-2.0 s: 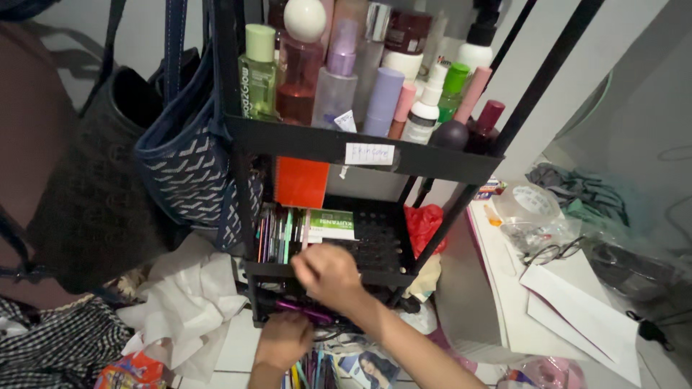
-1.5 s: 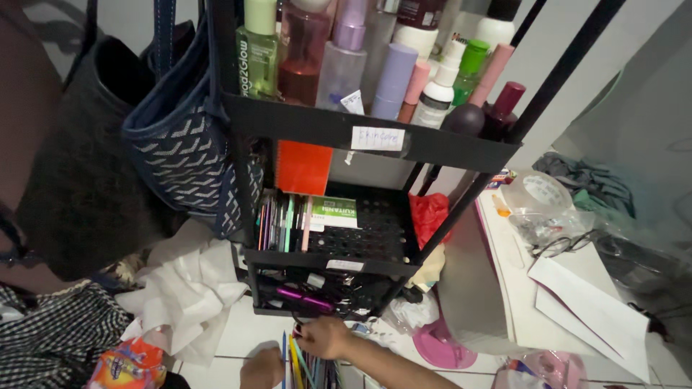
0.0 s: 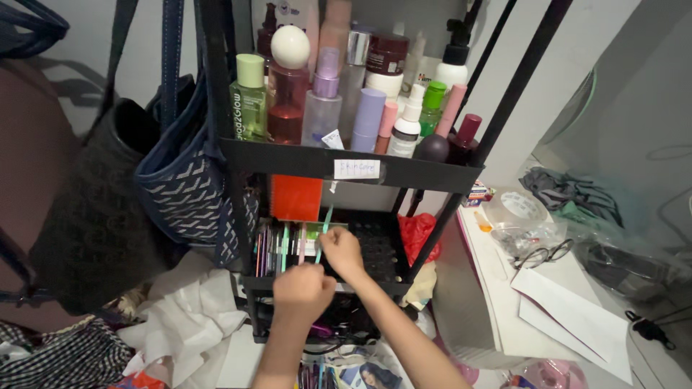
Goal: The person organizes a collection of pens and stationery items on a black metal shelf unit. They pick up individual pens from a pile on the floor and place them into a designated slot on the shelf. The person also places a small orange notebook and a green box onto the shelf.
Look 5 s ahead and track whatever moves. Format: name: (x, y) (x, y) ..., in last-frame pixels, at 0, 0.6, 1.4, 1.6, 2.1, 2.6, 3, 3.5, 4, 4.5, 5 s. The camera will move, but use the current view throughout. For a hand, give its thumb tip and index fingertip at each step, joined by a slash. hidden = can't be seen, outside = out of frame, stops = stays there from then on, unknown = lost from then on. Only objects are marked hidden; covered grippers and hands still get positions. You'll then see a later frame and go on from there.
teal green pen: (323, 233) (308, 244) stops
light blue pen: hidden hidden hidden hidden hidden hidden hidden (317, 385) (331, 263) (329, 240) (315, 243)
left hand: (329, 278)/(318, 280) (324, 273)/(304, 268) (324, 274)/(302, 261) (323, 273)/(301, 255) (313, 358)/(307, 354) outside outside (275, 371)/(270, 368) (321, 284)/(322, 295) (321, 274)/(313, 266) (325, 276)/(306, 273)
right hand: (322, 234)/(327, 240) (311, 259)/(322, 263) (309, 258)/(314, 251) (309, 256)/(314, 251) (295, 350)/(294, 334) (323, 376)/(326, 371) (318, 385)/(326, 373) (313, 381)/(319, 384) (334, 260)/(327, 257) (324, 246)/(328, 238) (316, 257)/(325, 248)

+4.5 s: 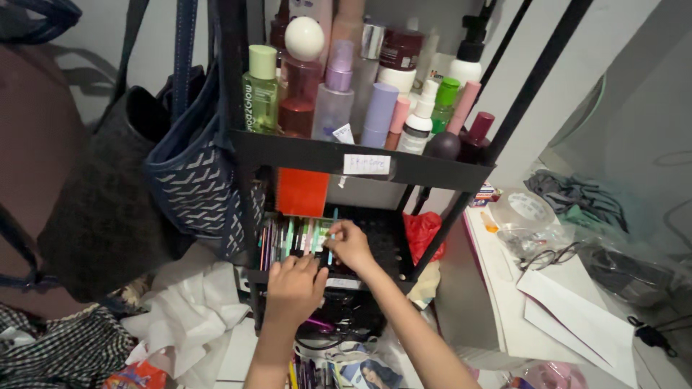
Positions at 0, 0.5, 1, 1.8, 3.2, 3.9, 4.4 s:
light blue pen: (332, 237) (317, 239) (320, 238) (313, 238) stops
left hand: (325, 270)/(317, 262) (329, 272)/(310, 269) (331, 273)/(312, 266) (329, 275)/(310, 268) (320, 342)/(321, 324) (298, 380)/(299, 380) (287, 349)/(285, 346)
right hand: (328, 242)/(332, 234) (319, 253)/(328, 245) (317, 252)/(330, 254) (315, 256)/(321, 258) (302, 305)/(307, 298) (331, 386)/(337, 377) (335, 377)/(338, 381)

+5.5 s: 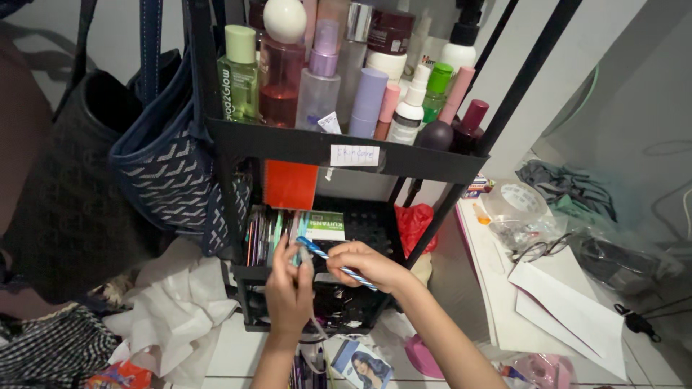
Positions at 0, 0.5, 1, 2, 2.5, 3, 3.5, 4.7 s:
blue and white striped pen: (336, 264) (343, 225) (340, 222) (306, 233) stops
white cord: (317, 331) (318, 358) (318, 358) (318, 358) hidden hidden hidden (198, 369)
left hand: (304, 261)/(289, 236) (337, 269)/(335, 271) (313, 260)/(311, 260) (307, 274)/(301, 261) (303, 351)/(298, 344) (294, 375)/(294, 372) (294, 366)/(295, 362) (245, 342)/(206, 336)
right hand: (331, 260)/(340, 275) (342, 221)/(333, 234) (338, 223)/(337, 214) (307, 240)/(314, 228) (294, 334)/(305, 335) (325, 371)/(332, 367) (318, 366)/(324, 360) outside

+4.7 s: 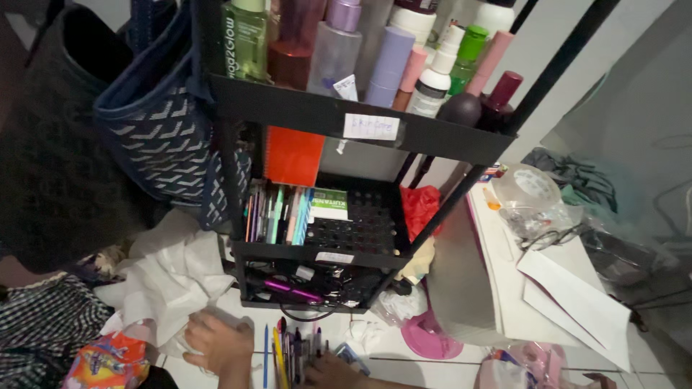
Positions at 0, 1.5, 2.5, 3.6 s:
pale yellow pen: hidden hidden (327, 240) (318, 210)
white cord: (195, 348) (218, 345) (332, 336) (268, 343)
photo card of a woman: (353, 360) (375, 341) stops
left hand: (243, 323)/(203, 316) (286, 350)/(279, 353) (325, 267)/(342, 273) (191, 257)/(180, 286)
right hand: outside/(295, 386) (308, 373)/(317, 368) (359, 212)/(353, 212) (315, 210)/(315, 220)

